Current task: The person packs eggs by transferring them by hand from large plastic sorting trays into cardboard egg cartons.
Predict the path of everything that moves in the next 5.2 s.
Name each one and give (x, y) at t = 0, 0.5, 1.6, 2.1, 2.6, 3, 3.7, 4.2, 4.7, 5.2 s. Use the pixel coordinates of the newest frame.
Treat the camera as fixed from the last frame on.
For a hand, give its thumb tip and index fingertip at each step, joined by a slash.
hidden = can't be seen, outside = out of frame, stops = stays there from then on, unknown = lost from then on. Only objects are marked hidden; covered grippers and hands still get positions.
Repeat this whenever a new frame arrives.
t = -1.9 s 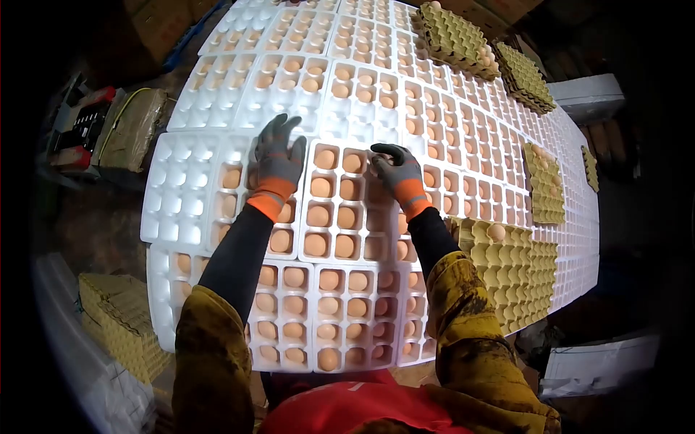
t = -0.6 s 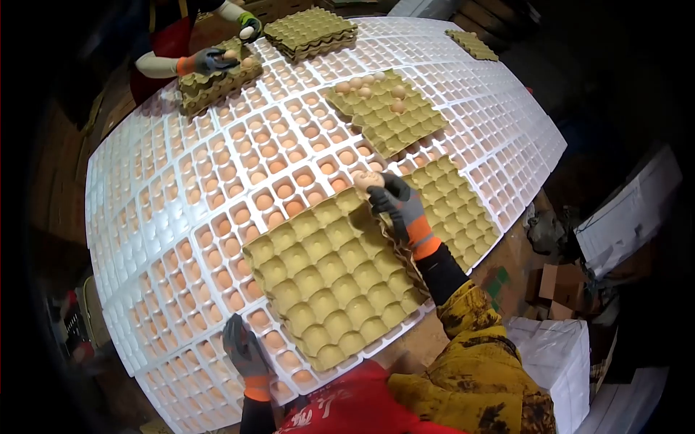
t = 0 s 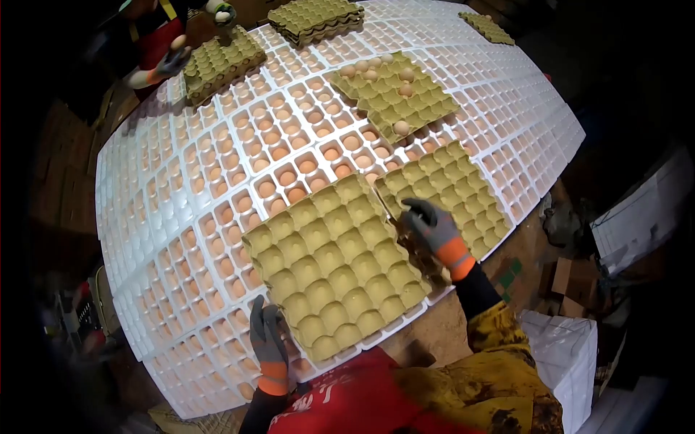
empty cardboard egg tray: (335, 266) (397, 250) (442, 210) stops
cardboard tray of brown eggs: hidden (318, 300) (329, 265) (236, 305) (195, 335) (199, 330) stops
brown egg: hidden hidden (323, 297) (323, 297) (323, 297) (190, 381) hidden hidden (179, 385) hidden
brown egg: hidden hidden (345, 282) (345, 282) (345, 282) (186, 384) (241, 389) hidden hidden hidden
left hand: (268, 314)/(263, 300) (353, 361)/(337, 307) (298, 303)/(286, 287) (211, 358)/(192, 332) (176, 370)/(165, 355) (196, 387)/(184, 374) (185, 371)/(174, 357) (184, 371)/(173, 358) (174, 376)/(169, 361) (186, 364)/(184, 355)
right hand: (404, 215)/(406, 198) (471, 242)/(479, 214) (383, 234)/(390, 217) (293, 294)/(299, 270) (210, 346)/(202, 331) (193, 388)/(180, 373) (251, 406)/(249, 398) (254, 399)/(249, 391) (205, 376)/(201, 367) (206, 378)/(195, 362)

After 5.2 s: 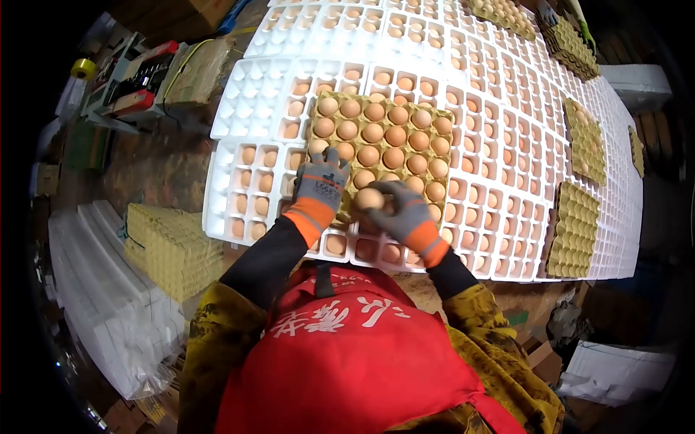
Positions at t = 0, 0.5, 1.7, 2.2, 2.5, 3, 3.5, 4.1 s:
handful of brown eggs: (285, 179) (269, 191) (189, 156) hidden hidden hidden hidden hidden
handful of brown eggs: (369, 200) (358, 177) hidden hidden hidden hidden hidden hidden
handful of brown eggs: hidden hidden hidden (326, 145) (359, 141) (349, 125) (346, 102) hidden
handful of brown eggs: hidden hidden hidden (319, 149) (319, 149) (295, 130) (311, 120) hidden
left hand: (332, 180)/(337, 169) (271, 202)/(262, 181) (195, 160)/(194, 140) (227, 124)/(224, 115) (256, 128)/(250, 104) (294, 126)/(297, 121) (306, 127)/(303, 106) (231, 94)/(236, 77)
right hand: (378, 210)/(376, 185) (357, 189)/(363, 170) (247, 131)/(237, 113) (329, 161)/(327, 134) (362, 148)/(363, 129) (355, 127)/(352, 112) (348, 106)/(352, 99) (260, 92)/(260, 80)

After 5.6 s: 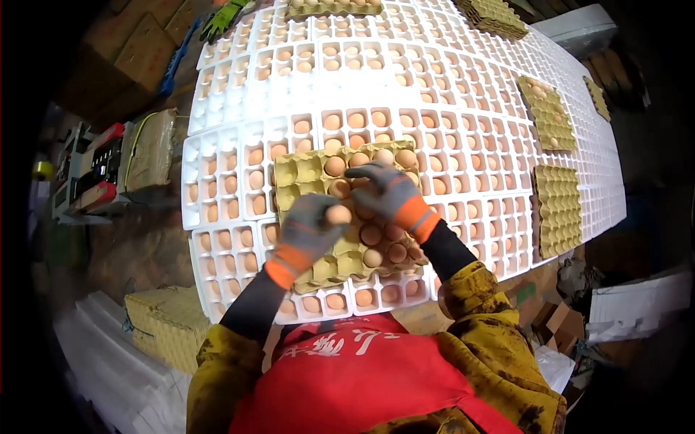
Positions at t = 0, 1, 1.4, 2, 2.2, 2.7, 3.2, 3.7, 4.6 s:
handful of brown eggs: (338, 215) (352, 169) (237, 191) (161, 195) (173, 196) (174, 171) hidden hidden hidden
handful of brown eggs: (345, 188) (398, 138) (363, 169) (182, 172) hidden hidden hidden hidden hidden
handful of brown eggs: hidden hidden hidden hidden hidden hidden hidden (379, 256) (400, 254)
handful of brown eggs: hidden hidden hidden hidden hidden hidden hidden (421, 249) (465, 219)
left hand: (333, 222)/(329, 198) (361, 194)/(355, 172) (248, 201)/(231, 186) (162, 194)/(160, 186) (166, 190)/(172, 184) (173, 166)/(172, 156) (242, 117)/(242, 99) (349, 256)/(351, 230) (394, 255)/(398, 236)
right hand: (356, 194)/(352, 174) (405, 146)/(399, 135) (369, 173)/(361, 158) (186, 173)/(180, 163) (177, 162)/(171, 152) (207, 127)/(203, 110) (394, 200)/(392, 179) (428, 269)/(426, 246) (465, 227)/(459, 204)

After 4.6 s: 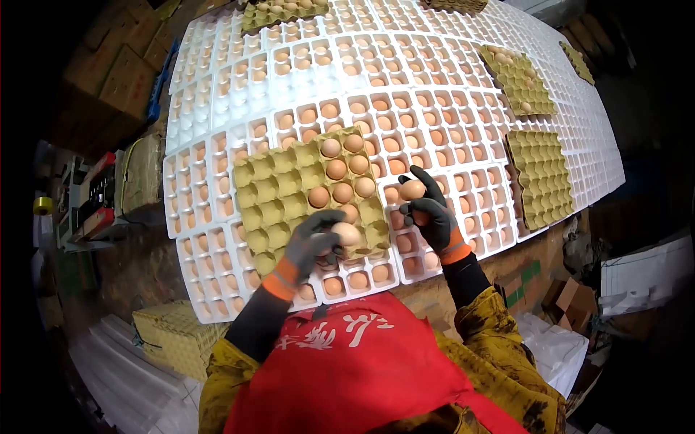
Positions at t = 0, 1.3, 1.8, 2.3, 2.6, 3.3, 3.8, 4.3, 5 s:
handful of brown eggs: (413, 193) (344, 82) hidden hidden hidden hidden hidden hidden hidden
handful of brown eggs: hidden (354, 157) (354, 157) (379, 152) (340, 189) (323, 135) hidden hidden hidden
handful of brown eggs: hidden (319, 207) (319, 207) (322, 217) (295, 200) (245, 127) hidden hidden hidden
pair of brown eggs: hidden (342, 147) (342, 147) (342, 147) (342, 147) (342, 147) (342, 147) (342, 147) (325, 143)
left hand: (336, 236)/(342, 218) (263, 98)/(263, 83) (258, 120)/(253, 102) (324, 231)/(330, 219) (295, 194)/(301, 185) (248, 132)/(239, 116) (243, 86)/(245, 73) (211, 152)/(211, 141) (257, 222)/(236, 200)
right hand: (412, 201)/(405, 178) (341, 66)/(339, 59) (359, 108)/(354, 94) (385, 156)/(379, 140) (345, 203)/(344, 179) (325, 140)/(327, 121) (294, 66)/(294, 63) (334, 89)/(331, 77) (327, 151)/(319, 127)

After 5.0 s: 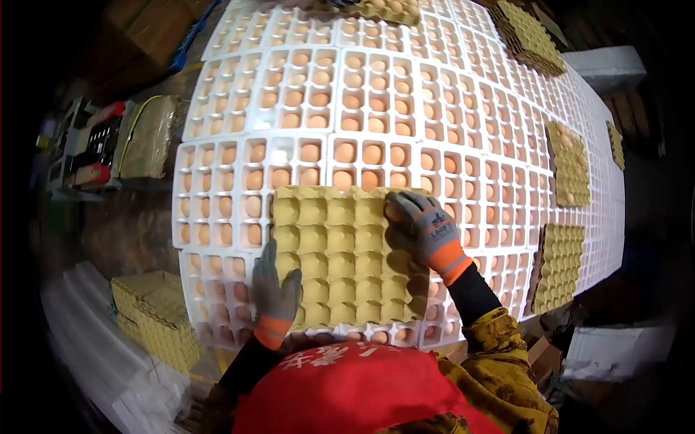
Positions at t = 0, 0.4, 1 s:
cardboard tray of brown eggs: (349, 257) (351, 255) (336, 246)
pair of brown eggs: (395, 208) (305, 163) hidden
right hand: (402, 227)/(401, 197) (300, 179)/(301, 149) (325, 163)/(317, 151)

